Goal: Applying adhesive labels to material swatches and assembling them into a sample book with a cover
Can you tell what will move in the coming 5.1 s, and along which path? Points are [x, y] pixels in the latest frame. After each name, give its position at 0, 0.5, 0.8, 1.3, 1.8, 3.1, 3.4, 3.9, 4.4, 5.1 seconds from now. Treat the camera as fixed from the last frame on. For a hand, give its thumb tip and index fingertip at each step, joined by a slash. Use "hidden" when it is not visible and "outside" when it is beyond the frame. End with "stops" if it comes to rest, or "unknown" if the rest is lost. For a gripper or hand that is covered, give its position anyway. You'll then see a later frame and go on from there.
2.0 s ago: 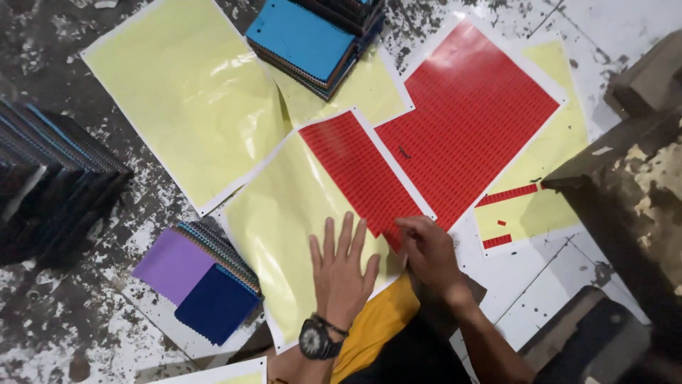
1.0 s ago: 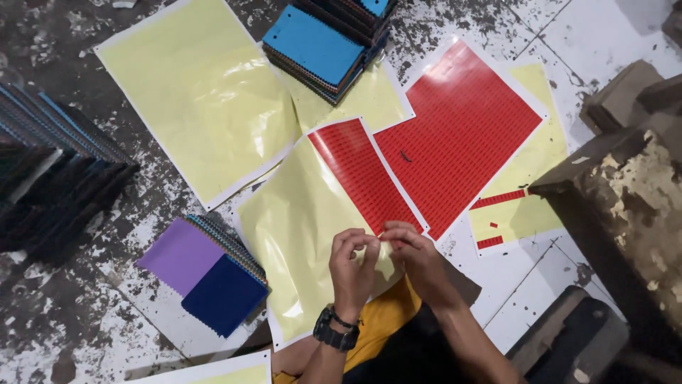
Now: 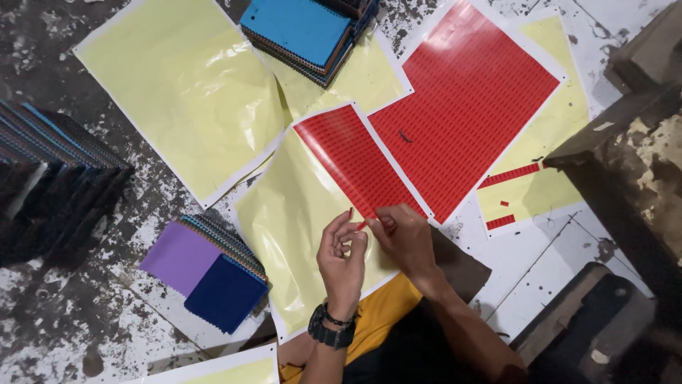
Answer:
left hand: [365, 237]/[349, 214] [368, 231]/[345, 203] [360, 229]/[339, 206] [368, 228]/[346, 204] [356, 222]/[329, 205] [305, 246]/[282, 220] [295, 257]/[272, 231] [269, 262]/[252, 238] [245, 270]/[239, 242] [120, 374]/[163, 347]
right hand: [370, 224]/[376, 217] [374, 232]/[376, 219] [366, 223]/[374, 214] [377, 227]/[378, 212] [368, 220]/[377, 210] [326, 298]/[333, 290] [321, 305]/[328, 299] [304, 317]/[303, 308] [294, 326]/[297, 321] [173, 351]/[167, 351]

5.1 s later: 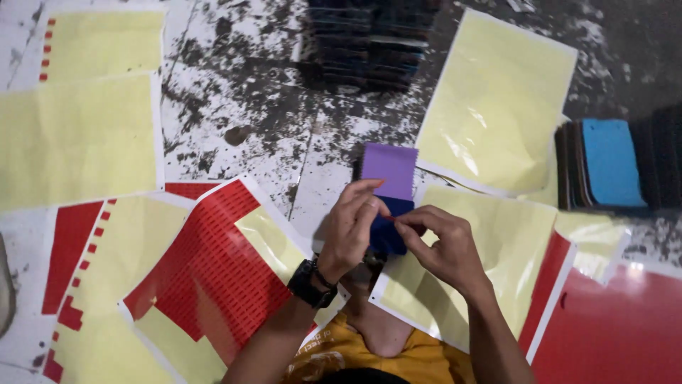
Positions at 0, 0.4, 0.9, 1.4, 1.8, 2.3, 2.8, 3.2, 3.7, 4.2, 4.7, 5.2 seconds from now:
small red label: [390, 219] [391, 171] [378, 143] hidden hidden hidden hidden hidden hidden hidden hidden hidden
left hand: [374, 199]/[389, 215] [354, 173]/[354, 158] [362, 156]/[363, 150] [367, 157]/[371, 147] [360, 155]/[368, 135] [363, 159]/[373, 133] [356, 151]/[367, 130] [367, 147]/[375, 145] [352, 153]/[371, 137] [351, 155]/[366, 141] [357, 157]/[371, 137] [351, 155]/[367, 144]
right hand: [399, 228]/[397, 223] [393, 180]/[396, 180] [385, 149]/[384, 151] [386, 152]/[390, 143] [382, 147]/[384, 145] [387, 160]/[385, 154] [389, 153]/[388, 152] [387, 154]/[388, 152] [394, 147]/[395, 150] [392, 152]/[395, 150] [390, 163]/[388, 158] [390, 156]/[388, 156]

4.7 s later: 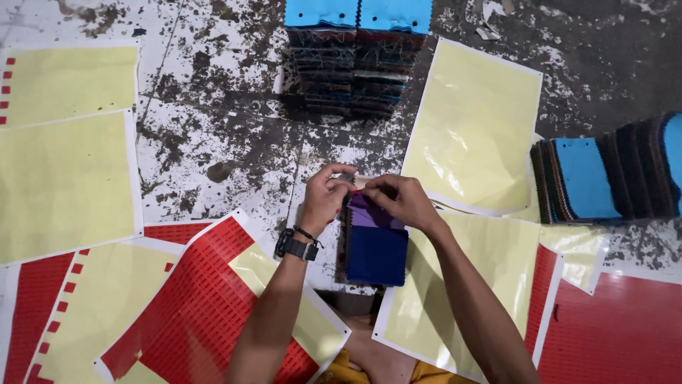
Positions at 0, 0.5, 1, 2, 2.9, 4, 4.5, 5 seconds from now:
small red label: hidden hidden hidden [357, 197] [361, 180] hidden hidden hidden
left hand: [340, 192]/[353, 173] [334, 189]/[349, 178] [351, 186]/[359, 183] [343, 189]/[354, 169] [349, 185]/[358, 182] [370, 174]/[373, 165] [340, 176]/[346, 171] [347, 178]/[352, 179]
right hand: [372, 198]/[370, 192] [371, 190]/[370, 190] [369, 189]/[371, 185] [370, 204]/[368, 201] [377, 188]/[375, 171] [365, 209]/[362, 205] [376, 188]/[370, 188] [368, 185]/[369, 181]

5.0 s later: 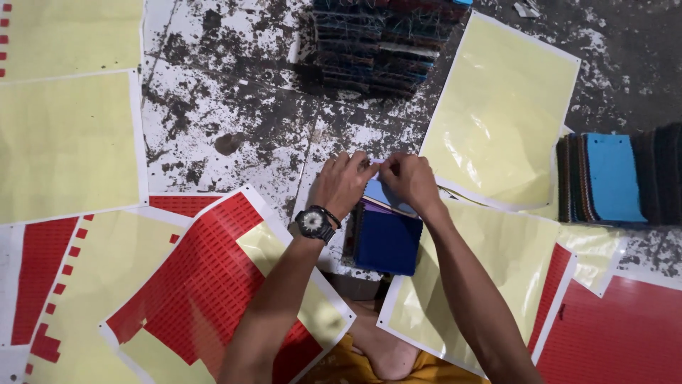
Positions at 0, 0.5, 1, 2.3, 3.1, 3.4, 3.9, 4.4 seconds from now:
small red label: hidden hidden [354, 196] [381, 173] [384, 173] hidden hidden hidden
left hand: [363, 168]/[368, 169] [364, 175]/[377, 169] [374, 154]/[384, 148] [376, 172]/[370, 160] [368, 161]/[370, 153] [378, 161]/[390, 167] [380, 155]/[387, 176] [378, 157]/[381, 175]
right hand: [384, 176]/[386, 172] [390, 170]/[390, 170] [388, 202]/[384, 193] [384, 180]/[382, 181] [397, 175]/[400, 180] [396, 195]/[400, 193] [392, 213]/[395, 197] [399, 191]/[394, 165]

